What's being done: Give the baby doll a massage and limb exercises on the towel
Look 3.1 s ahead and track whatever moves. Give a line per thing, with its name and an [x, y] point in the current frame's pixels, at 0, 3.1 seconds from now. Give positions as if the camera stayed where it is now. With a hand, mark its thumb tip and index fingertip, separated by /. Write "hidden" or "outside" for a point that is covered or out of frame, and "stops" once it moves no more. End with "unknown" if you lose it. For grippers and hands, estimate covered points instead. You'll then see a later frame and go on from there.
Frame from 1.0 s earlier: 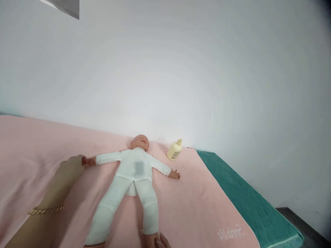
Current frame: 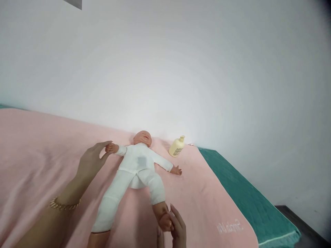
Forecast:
left hand: [109, 150]/[110, 144] [119, 154]/[122, 150]

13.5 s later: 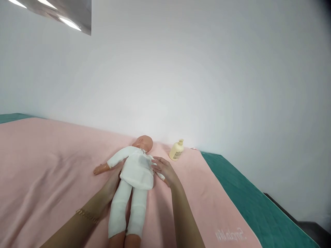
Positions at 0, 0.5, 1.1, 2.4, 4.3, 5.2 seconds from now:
right hand: [155, 160]/[152, 159] [152, 167]/[152, 165] [156, 164]/[153, 162] [146, 174]/[140, 180] [148, 167]/[149, 162] [150, 152]/[145, 158]

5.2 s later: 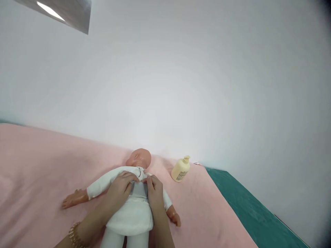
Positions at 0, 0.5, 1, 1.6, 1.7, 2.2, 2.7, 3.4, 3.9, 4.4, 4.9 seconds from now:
left hand: [128, 185]/[139, 185] [128, 185]/[138, 186] [130, 182]/[138, 180] [131, 182]/[138, 181] [132, 181]/[138, 178] [133, 182]/[138, 176] [133, 181]/[136, 172] [125, 245]/[138, 233] [121, 243]/[135, 232] [127, 233]/[140, 225] [129, 222]/[136, 222]
right hand: [148, 176]/[141, 184] [146, 178]/[140, 188] [146, 177]/[139, 180] [145, 177]/[139, 179] [146, 177]/[140, 176] [142, 177]/[137, 177] [142, 178]/[137, 177] [148, 227]/[137, 229] [143, 225]/[131, 232] [143, 216]/[135, 222] [141, 214]/[134, 221]

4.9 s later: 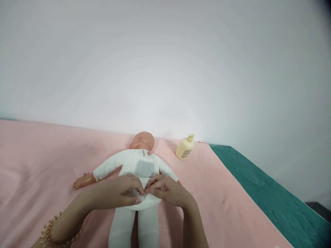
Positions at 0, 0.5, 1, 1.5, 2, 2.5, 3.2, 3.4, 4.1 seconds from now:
left hand: [138, 199]/[145, 198] [139, 193]/[142, 195] [141, 185]/[139, 192] [141, 184]/[141, 189] [141, 179]/[141, 186] [142, 173]/[138, 183] [142, 169]/[144, 164] [142, 169]/[144, 165] [139, 166]/[142, 160]
right hand: [149, 192]/[143, 197] [152, 183]/[145, 186] [151, 182]/[145, 186] [150, 181]/[144, 186] [149, 181]/[142, 184] [149, 173]/[142, 176] [148, 165]/[144, 163] [147, 167]/[143, 164] [148, 164]/[144, 160]

